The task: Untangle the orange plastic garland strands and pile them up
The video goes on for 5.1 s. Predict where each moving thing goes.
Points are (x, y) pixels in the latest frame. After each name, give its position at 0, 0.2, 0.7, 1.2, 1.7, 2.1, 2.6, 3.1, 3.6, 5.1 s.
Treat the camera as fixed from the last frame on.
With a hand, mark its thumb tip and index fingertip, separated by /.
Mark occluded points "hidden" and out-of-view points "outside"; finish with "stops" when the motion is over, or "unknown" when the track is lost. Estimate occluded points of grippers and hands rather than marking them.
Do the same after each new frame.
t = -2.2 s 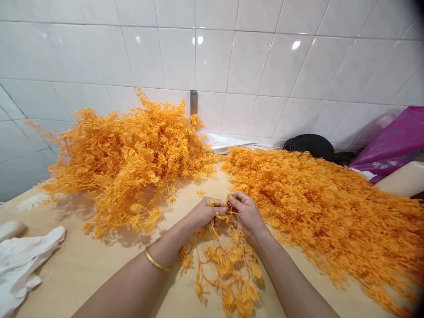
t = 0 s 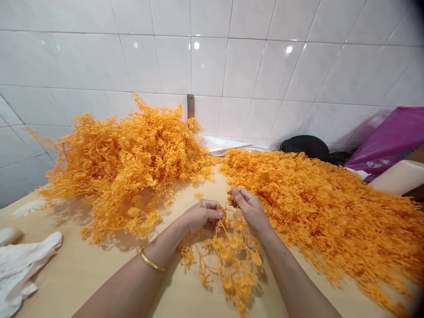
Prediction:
orange plastic garland strand: (229, 252) (228, 252) (214, 246) (214, 247) (219, 235) (224, 229) (219, 236) (222, 242) (223, 246) (218, 268)
left hand: (226, 216)/(223, 216) (225, 215)/(222, 215) (229, 211)/(225, 211) (232, 209)/(228, 210) (220, 203)/(217, 206) (213, 202)/(210, 197) (214, 194)/(218, 200) (220, 209)/(224, 197) (223, 205)/(229, 202) (220, 202)/(215, 211)
right hand: (233, 191)/(229, 198) (228, 197)/(227, 198) (244, 189)/(241, 196) (250, 187)/(246, 195) (327, 144)/(323, 141) (259, 178)/(251, 179) (226, 197)/(229, 202) (229, 207)/(222, 194) (229, 207)/(226, 182) unknown

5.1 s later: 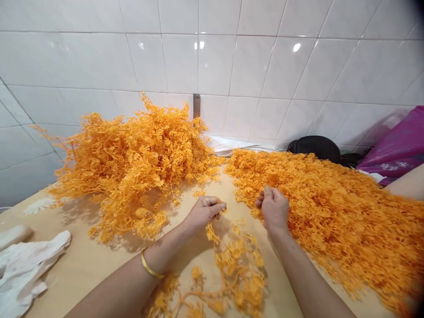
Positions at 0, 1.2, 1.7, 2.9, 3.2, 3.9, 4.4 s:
orange plastic garland strand: (229, 274) (230, 266) (225, 260) (226, 249) (225, 251) stops
left hand: (230, 204)/(224, 214) (223, 204)/(218, 207) (217, 194)/(217, 198) (218, 193)/(220, 205) (222, 203)/(220, 204) (221, 201)/(220, 199) (222, 203)/(220, 203)

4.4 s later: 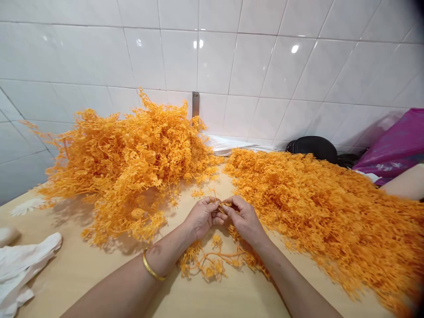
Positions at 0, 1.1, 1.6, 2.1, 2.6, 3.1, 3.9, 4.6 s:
orange plastic garland strand: (224, 254) (224, 248) (224, 248) (220, 238) (223, 234) (225, 234) (205, 233) (216, 243)
left hand: (221, 203)/(219, 203) (218, 195)/(215, 201) (216, 195)/(215, 202) (213, 192)/(212, 198) (221, 207)/(214, 196) (220, 209)/(219, 200) (212, 191)/(212, 196) (229, 209)/(231, 207)
right hand: (226, 205)/(222, 207) (247, 213)/(234, 204) unknown

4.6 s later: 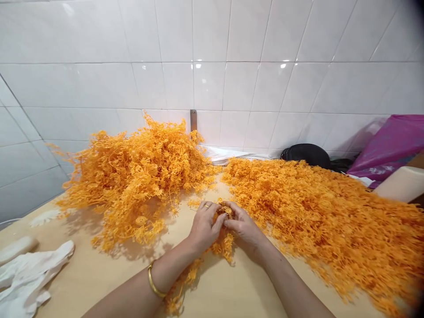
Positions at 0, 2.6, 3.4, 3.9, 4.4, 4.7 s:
orange plastic garland strand: (212, 247) (205, 250) (203, 252) (206, 250) (207, 255) (203, 253)
left hand: (224, 215)/(226, 214) (225, 214)/(217, 224) (223, 211)/(221, 218) (223, 212)/(219, 211) (226, 212)/(222, 217) (219, 209)/(217, 212)

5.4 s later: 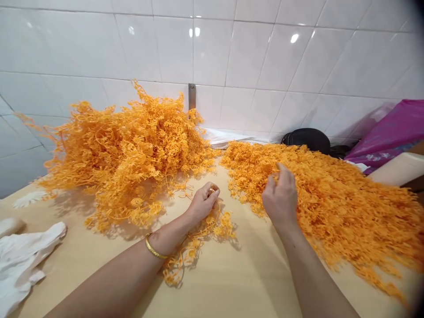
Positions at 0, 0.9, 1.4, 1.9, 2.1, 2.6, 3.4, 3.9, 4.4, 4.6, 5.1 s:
orange plastic garland strand: (202, 236) (205, 220) (212, 209) (215, 197) (212, 186) (205, 186) stops
small orange plastic sprig: hidden (240, 269) (240, 244) (240, 223) (232, 201) (225, 196) (223, 203) (225, 202) (224, 201) (228, 199) (227, 198)
left hand: (221, 191)/(219, 194) (223, 197)/(224, 198) (249, 238)/(253, 241) (233, 188)/(241, 200) (227, 183)/(229, 184) (221, 181)/(225, 181) stops
right hand: (272, 176)/(275, 166) (233, 195)/(233, 201) (238, 187)/(237, 192) (246, 182)/(243, 184) (240, 185)/(238, 189) (237, 196)/(239, 203) (230, 200)/(235, 206) (247, 193)/(246, 193) (227, 198)/(235, 203) (233, 194)/(240, 199) (232, 194)/(238, 200)

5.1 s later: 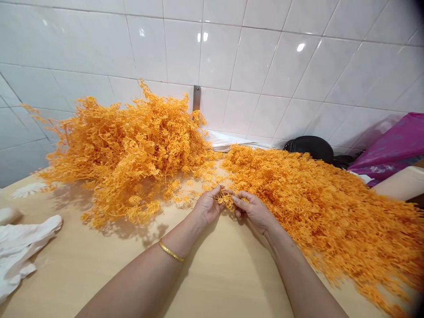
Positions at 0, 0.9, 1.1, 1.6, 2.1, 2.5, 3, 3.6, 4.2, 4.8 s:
orange plastic garland strand: (203, 190) (207, 191) (206, 189) (209, 188) (208, 188) (209, 187) (208, 184) (216, 192) (207, 192) (211, 193)
small orange plastic sprig: (226, 201) (231, 206) (229, 209) (228, 208) (230, 204) (234, 206) (254, 235) (259, 249) (264, 266) (245, 231)
left hand: (221, 187)/(224, 188) (230, 192)/(231, 190) (231, 194)/(231, 192) (231, 193)/(233, 197) (226, 190)/(226, 194) (226, 187)/(223, 198) (224, 184)/(222, 200) (238, 197)/(232, 212) (233, 192)/(228, 199) (229, 190)/(230, 204)
right hand: (231, 197)/(237, 204) (233, 193)/(233, 202) (228, 199)/(229, 204) (235, 196)/(238, 201) (231, 201)/(230, 202) (238, 206)/(243, 211) (247, 233)/(251, 246) (242, 215)/(240, 214) (247, 247)/(248, 259) (240, 221)/(244, 219)

